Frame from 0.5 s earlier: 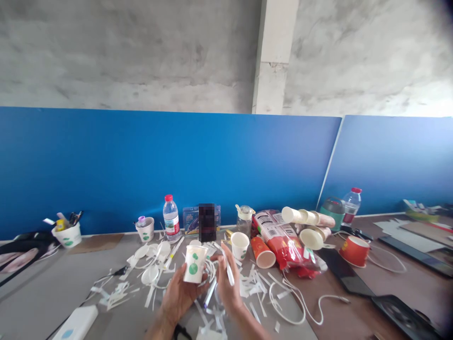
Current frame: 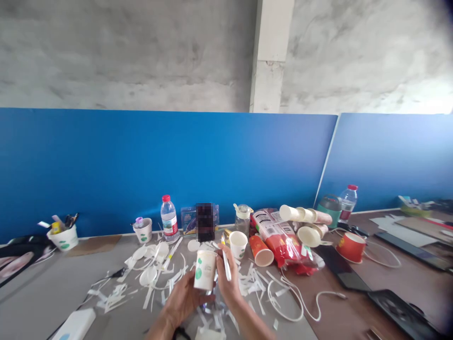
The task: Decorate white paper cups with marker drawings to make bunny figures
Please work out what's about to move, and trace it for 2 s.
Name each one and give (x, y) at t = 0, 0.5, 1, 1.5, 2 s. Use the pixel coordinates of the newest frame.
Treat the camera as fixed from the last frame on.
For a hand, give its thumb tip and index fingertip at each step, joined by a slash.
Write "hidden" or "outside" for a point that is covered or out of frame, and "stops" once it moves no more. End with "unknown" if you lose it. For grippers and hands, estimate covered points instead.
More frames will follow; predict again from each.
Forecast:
white paper cup with green logo: (205, 269) (198, 261) stops
white marker with yellow tip: (226, 262) (223, 273) (219, 284) (221, 278) (222, 278)
right hand: (218, 254)/(216, 245) (213, 264)/(205, 255) (207, 270)/(198, 267) (212, 265)/(203, 265) (213, 266)/(204, 264)

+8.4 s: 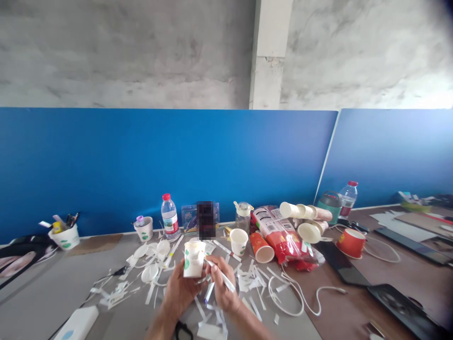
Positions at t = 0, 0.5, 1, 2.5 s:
white paper cup with green logo: (194, 259) (192, 259) (198, 267) (198, 257)
white marker with yellow tip: hidden hidden (225, 261) (212, 295)
left hand: (190, 258)/(199, 257) (189, 258)/(198, 257) (196, 261)/(206, 267) (199, 263)/(197, 255)

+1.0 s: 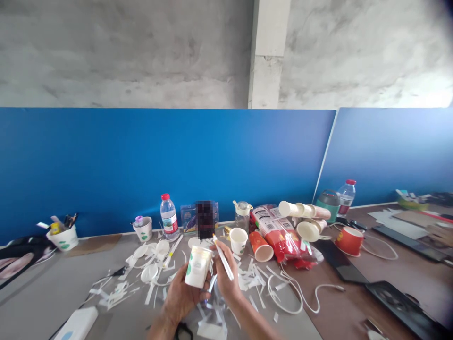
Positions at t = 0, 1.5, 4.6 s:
white paper cup with green logo: (198, 266) (198, 257) (193, 255)
white marker with yellow tip: (224, 261) (212, 294) (215, 280)
left hand: (195, 260)/(206, 267) (199, 262)/(197, 255) (189, 259)/(197, 251)
right hand: (215, 253)/(212, 246) (201, 284)/(193, 267) (207, 270)/(201, 261)

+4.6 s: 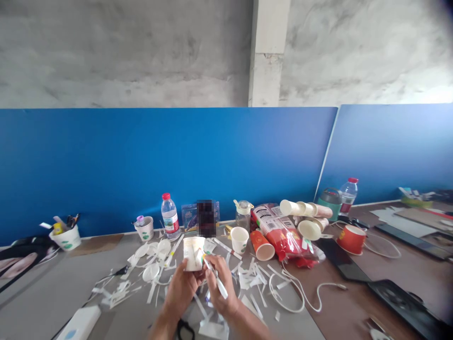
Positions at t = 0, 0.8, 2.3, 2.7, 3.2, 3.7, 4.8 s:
white paper cup with green logo: (194, 254) (202, 260) (197, 254) stops
left hand: (191, 258)/(198, 250) (198, 260)/(207, 261) (201, 259)/(200, 253) (199, 259)/(199, 255) (194, 257)/(199, 257) stops

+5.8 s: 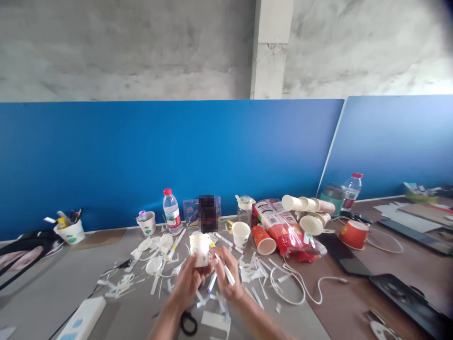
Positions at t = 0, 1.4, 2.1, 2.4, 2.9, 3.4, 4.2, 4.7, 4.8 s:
white marker with yellow tip: hidden (223, 270) (225, 269) (223, 271) (227, 252) (228, 251) (221, 273) (224, 270) (224, 270)
left hand: (200, 251)/(205, 252) (195, 250)/(202, 249) (192, 250)/(199, 248) (191, 249)/(199, 249) (191, 249)/(201, 253) (200, 252)/(211, 258) (196, 251)/(203, 252) (193, 251)/(198, 248) (192, 251)/(198, 248)

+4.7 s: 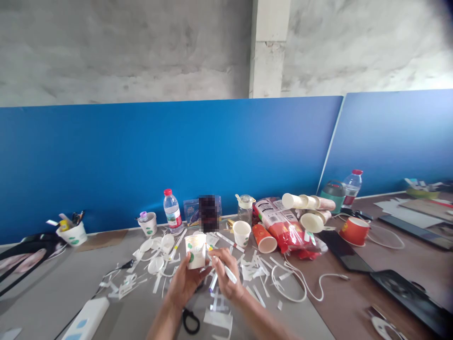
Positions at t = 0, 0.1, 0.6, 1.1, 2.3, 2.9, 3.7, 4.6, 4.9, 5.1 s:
white marker with yellow tip: (225, 269) (225, 269) (223, 273) (225, 270) (224, 273) (225, 270) (224, 270) (225, 270) (227, 265) (229, 251)
right hand: (215, 257)/(205, 259) (215, 257)/(204, 260) (212, 262)/(203, 262) (214, 258)/(205, 260) (213, 261)/(204, 263) (214, 258)/(204, 260) (214, 258)/(203, 261) (215, 258)/(203, 261) (219, 251)/(210, 252) (223, 246)/(220, 238)

